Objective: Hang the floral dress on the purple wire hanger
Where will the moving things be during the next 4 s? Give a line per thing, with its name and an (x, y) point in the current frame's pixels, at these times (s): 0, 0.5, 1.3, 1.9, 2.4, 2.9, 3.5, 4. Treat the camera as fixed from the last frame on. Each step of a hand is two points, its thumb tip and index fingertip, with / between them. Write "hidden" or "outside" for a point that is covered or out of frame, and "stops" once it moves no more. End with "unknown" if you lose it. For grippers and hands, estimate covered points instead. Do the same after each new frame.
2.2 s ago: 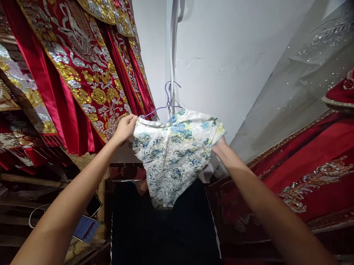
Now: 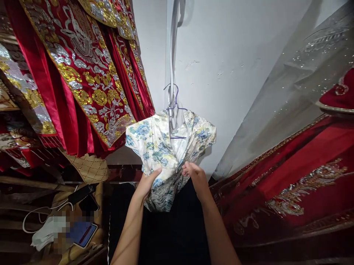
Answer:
floral dress: (169, 155) (169, 158) (172, 153) (170, 149) (175, 153) (174, 154) (168, 194) (178, 167)
left hand: (160, 168)/(154, 158) (158, 166)/(148, 162) (175, 179)/(175, 173) (172, 161)/(171, 156) (155, 117)/(156, 118) (148, 155)/(148, 155) (170, 158)/(171, 158) (163, 177)/(159, 178)
right hand: (188, 161)/(184, 169) (177, 168)/(181, 179) (174, 173)/(171, 179) (179, 124)/(177, 128) (177, 139)/(175, 144) (181, 161)/(178, 166) (167, 171)/(163, 165) (185, 135)/(181, 126)

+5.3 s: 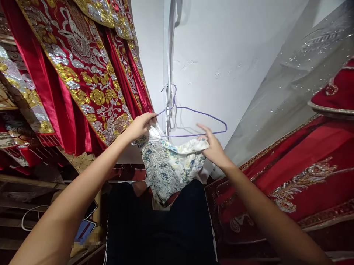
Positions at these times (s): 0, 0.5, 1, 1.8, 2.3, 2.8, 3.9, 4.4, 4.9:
floral dress: (170, 163) (174, 154) (170, 157) (171, 175) (134, 190) (160, 155) (160, 154) (161, 157) (161, 154)
purple wire hanger: (177, 114) (170, 108) (168, 109) (163, 129) (149, 133) (166, 103) (165, 113) stops
left hand: (147, 125)/(159, 114) (149, 114)/(150, 114) (148, 118)/(153, 114) (173, 117)/(163, 129) (154, 120)/(160, 123) (126, 141)/(140, 143) unknown

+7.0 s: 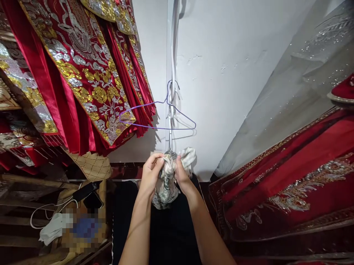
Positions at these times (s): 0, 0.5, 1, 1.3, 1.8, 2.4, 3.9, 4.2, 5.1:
floral dress: (168, 180) (175, 175) (157, 165) (164, 165) (168, 163) (166, 161) (171, 147) (174, 145) (131, 186)
purple wire hanger: (165, 110) (165, 110) (165, 110) (165, 110) (165, 110) (172, 109) (165, 96) (155, 101) (160, 126)
left hand: (161, 159)/(163, 155) (165, 166)/(163, 175) (140, 160)/(137, 161) (139, 146)/(140, 149) (139, 140)/(140, 143) (147, 116)/(152, 114) (141, 111)/(143, 113) (149, 108)/(145, 115) (175, 122)/(178, 113)
right hand: (177, 156)/(161, 161) (176, 156)/(179, 157) (179, 130)/(173, 126) (187, 134)/(181, 133) (187, 136)/(182, 134) (191, 137)/(187, 122) (237, 86)/(214, 85) (209, 79)/(204, 71) (170, 142)/(179, 118)

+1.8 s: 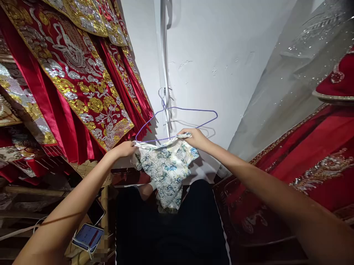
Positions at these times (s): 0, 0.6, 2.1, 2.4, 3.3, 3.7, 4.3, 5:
floral dress: (167, 168) (164, 166) (168, 151) (171, 150) (128, 193) (163, 152) (164, 158) (166, 158)
purple wire hanger: (168, 116) (164, 115) (156, 103) (148, 108) (148, 135) (167, 102) (168, 115) (168, 115)
left hand: (138, 146)/(138, 149) (143, 122)/(148, 120) (137, 118)/(139, 120) (145, 115)/(141, 122) (167, 128)/(170, 119) (147, 149)/(150, 147) (158, 173)/(151, 165) (161, 178)/(154, 169)
right hand: (184, 139)/(178, 138) (187, 141)/(183, 126) (226, 90)/(206, 89) (199, 85)/(194, 77) (167, 147)/(173, 123) (189, 125)/(194, 103) (181, 163)/(182, 161) (182, 172)/(181, 168)

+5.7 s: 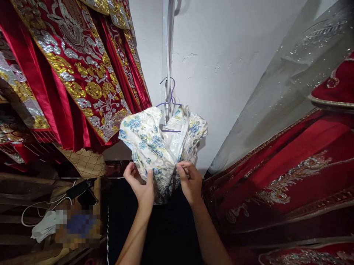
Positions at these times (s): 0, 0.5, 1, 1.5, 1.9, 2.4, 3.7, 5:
floral dress: (164, 153) (164, 149) (167, 152) (162, 147) (165, 159) (170, 182) (165, 160) (172, 150)
left hand: (154, 168)/(139, 161) (170, 175)/(169, 177) (168, 118)/(171, 112) (127, 97)/(130, 101) (133, 152)/(134, 152) (171, 154)/(174, 152) (132, 134)/(129, 140) (138, 112)/(142, 108)
right hand: (179, 167)/(177, 167) (177, 125)/(176, 126) (179, 115)/(176, 114) (169, 143)/(166, 143) (180, 152)/(178, 151) unknown

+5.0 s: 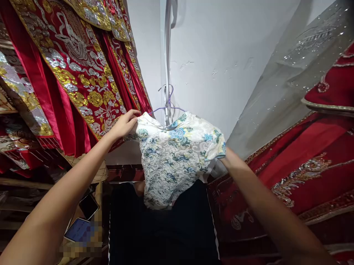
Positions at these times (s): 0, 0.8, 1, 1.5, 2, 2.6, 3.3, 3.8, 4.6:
floral dress: (171, 155) (174, 169) (148, 191) (149, 182) (146, 171) (159, 154) (158, 154) (168, 151) (165, 150)
purple wire hanger: (168, 108) (156, 124) (143, 139) (145, 137) (145, 127) (163, 109) (163, 113) stops
left hand: (138, 119)/(142, 115) (159, 119)/(157, 122) (155, 127)/(150, 140) (152, 128)/(152, 129) (143, 109)/(144, 112) (149, 136)/(144, 134) (152, 146)/(154, 149) (162, 163)/(160, 156) (170, 172)/(171, 171)

